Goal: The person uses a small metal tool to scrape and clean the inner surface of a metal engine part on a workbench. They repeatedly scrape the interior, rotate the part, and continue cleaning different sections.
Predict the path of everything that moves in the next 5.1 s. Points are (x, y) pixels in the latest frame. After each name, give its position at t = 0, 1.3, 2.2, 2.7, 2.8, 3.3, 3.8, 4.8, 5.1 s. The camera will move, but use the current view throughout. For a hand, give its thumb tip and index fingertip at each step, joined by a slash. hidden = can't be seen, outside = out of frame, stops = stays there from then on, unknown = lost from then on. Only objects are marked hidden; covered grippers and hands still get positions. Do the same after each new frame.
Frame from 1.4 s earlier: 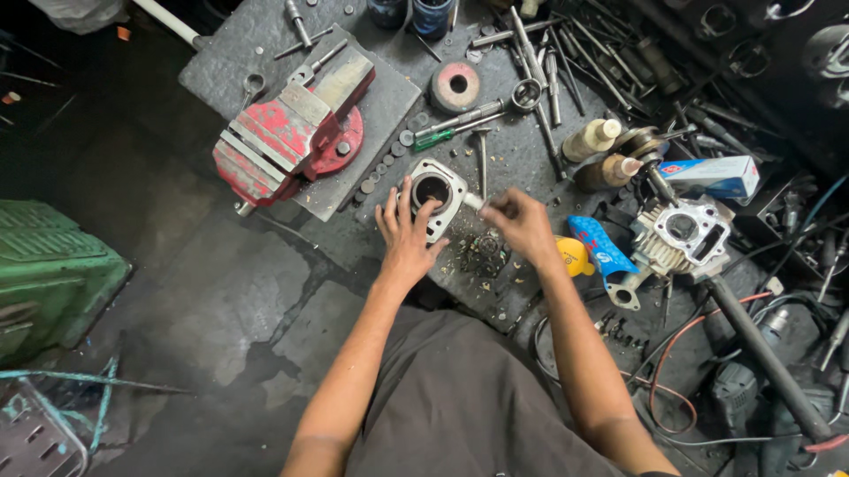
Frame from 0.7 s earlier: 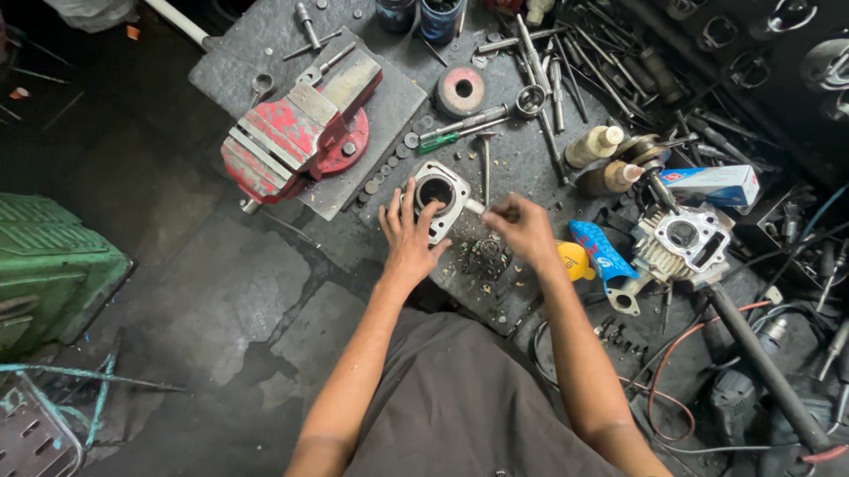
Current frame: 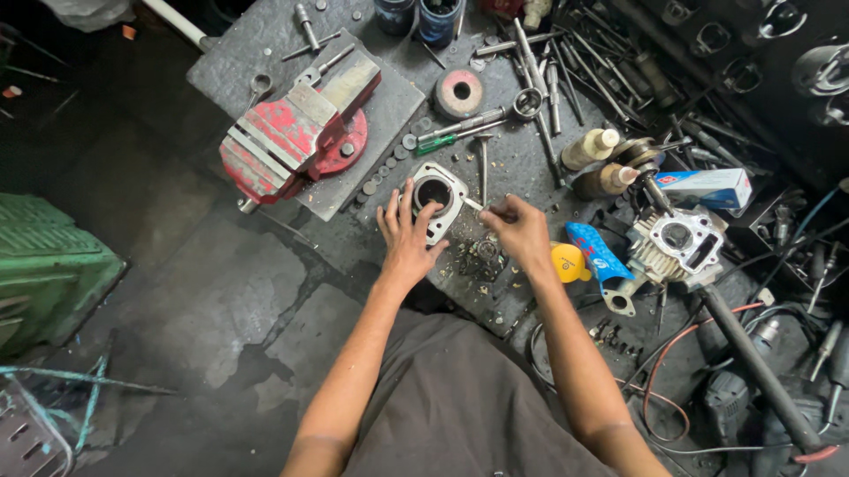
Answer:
silver engine cylinder block: (434, 200) (435, 200) (434, 190) (430, 195) (429, 194) (429, 193) (432, 196) (414, 185) (414, 194)
small metal scraper blade: (474, 205) (457, 229) (461, 239) (453, 226) (459, 216) (458, 218) (470, 195) (460, 234) (457, 231)
left hand: (446, 245)/(436, 206) (446, 242)/(437, 201) (435, 250)/(444, 194) (446, 239)/(443, 196) (449, 236)/(444, 194) (449, 234)/(443, 200) (455, 234)/(444, 203) (424, 250)/(407, 204) (435, 226)/(407, 208)
right hand: (487, 216)/(496, 216) (465, 236)/(474, 232) (468, 251)/(475, 239) (465, 236)/(464, 222) (470, 224)/(470, 213) (467, 224)/(467, 213) (479, 200)/(480, 187) (469, 245)/(473, 229) (464, 241)/(469, 224)

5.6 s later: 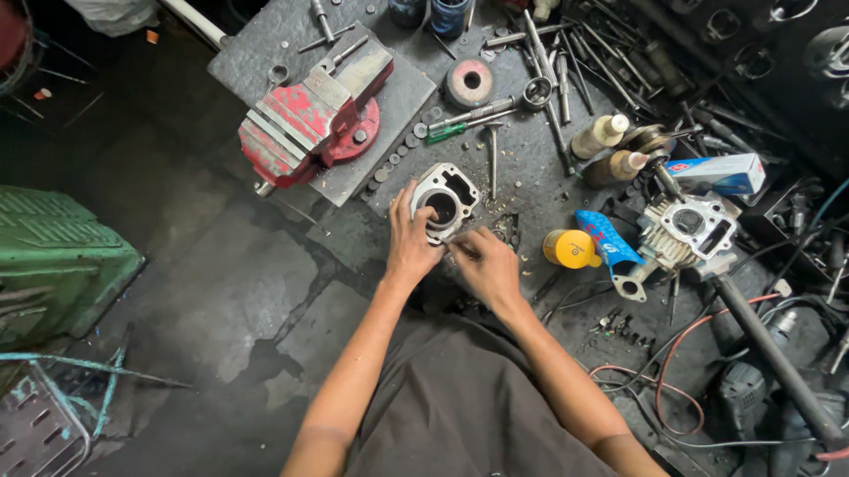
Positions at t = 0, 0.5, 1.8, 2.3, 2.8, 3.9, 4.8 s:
small metal scraper blade: (447, 242) (467, 220) (461, 252) (469, 244) (467, 242) (473, 235) hidden
left hand: (451, 234)/(431, 209) (452, 240)/(432, 211) (458, 249)/(440, 190) (463, 235)/(437, 187) (474, 236)/(445, 184) (472, 228)/(450, 190) (474, 218)/(448, 194)
right hand: (454, 248)/(458, 241) (472, 229)/(476, 222) (457, 260)/(471, 252) (469, 249)/(482, 247) (468, 245)/(480, 246) (467, 240)/(482, 241) (474, 229)/(477, 234)

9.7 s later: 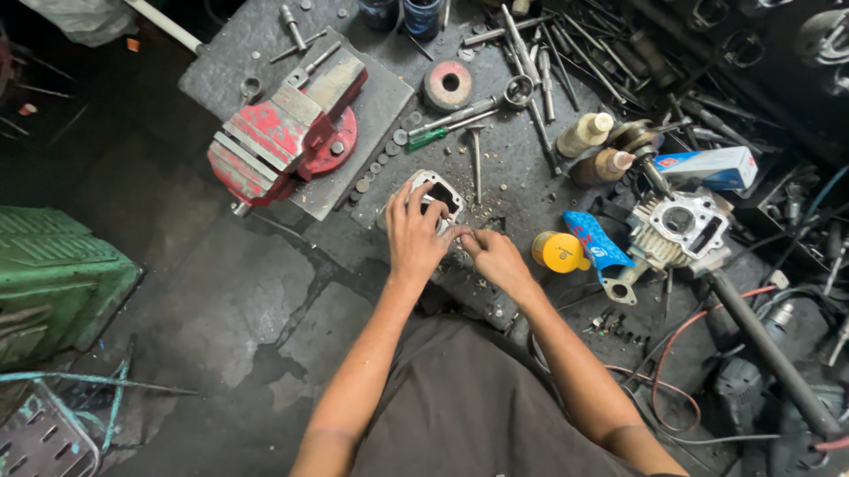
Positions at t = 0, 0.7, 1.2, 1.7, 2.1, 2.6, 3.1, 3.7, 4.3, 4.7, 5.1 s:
right hand: (466, 239)/(470, 245) (468, 230)/(471, 235) (458, 242)/(460, 248) (459, 238)/(460, 256) (455, 240)/(456, 254) (454, 237)/(453, 249) (455, 241)/(459, 251) (463, 237)/(472, 255) (464, 235)/(473, 257) (463, 236)/(464, 242) (461, 242)/(472, 256)

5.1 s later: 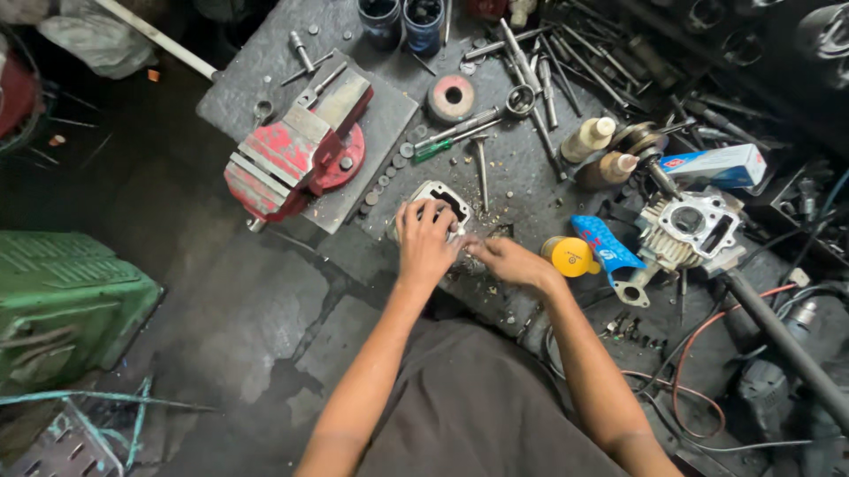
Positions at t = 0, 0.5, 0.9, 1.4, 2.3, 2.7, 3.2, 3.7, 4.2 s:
small metal scraper blade: hidden hidden hidden (466, 234) (473, 228) (473, 228) (476, 216) (500, 205) (499, 222)
left hand: (473, 237)/(454, 225) (473, 231)/(449, 225) (470, 226)/(449, 221) (440, 244)/(413, 214) (468, 228)/(433, 200) (469, 227)/(439, 200) (475, 209)/(448, 184) (457, 236)/(418, 199) (411, 247)/(425, 194)
right hand: (470, 248)/(482, 263) (471, 243)/(483, 258) (472, 237)/(483, 246) (474, 249)/(477, 234) (473, 237)/(480, 228) (474, 236)/(480, 228) (480, 221)/(484, 208) (507, 219)/(508, 206) (505, 239)/(510, 224)

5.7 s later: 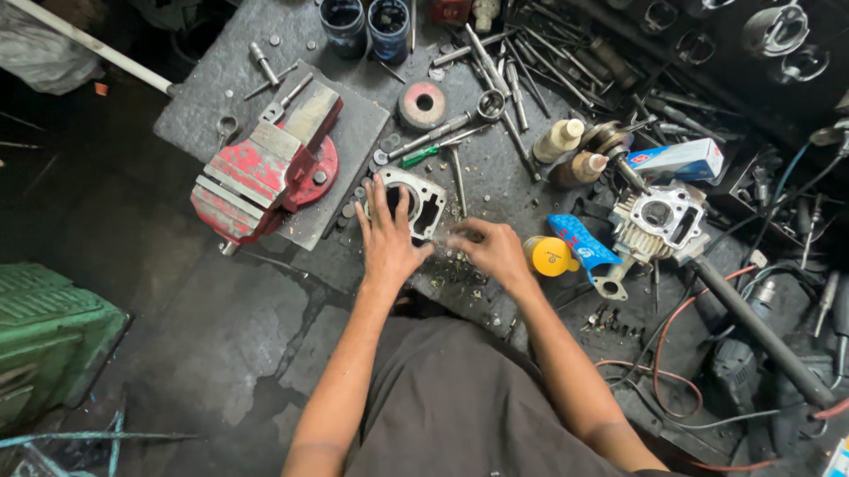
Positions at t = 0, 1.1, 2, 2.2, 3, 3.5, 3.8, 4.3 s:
silver engine cylinder block: (410, 203) (410, 217) stops
small metal scraper blade: (448, 235) (451, 261) (453, 253) (451, 255) (457, 254) (460, 258) (460, 258) hidden
left hand: (435, 248)/(402, 187) (444, 256)/(414, 216) (450, 251)/(411, 219) (449, 254)/(415, 219) (456, 249)/(410, 225) (458, 255)/(418, 223) (459, 252)/(419, 220) (452, 245)/(418, 216)
right hand: (454, 245)/(459, 230) (446, 269)/(457, 263) (454, 259)/(462, 261) (450, 261)/(460, 263) (456, 258)/(465, 260) (455, 265)/(466, 266) (458, 264)/(468, 265) (472, 246)/(477, 242)

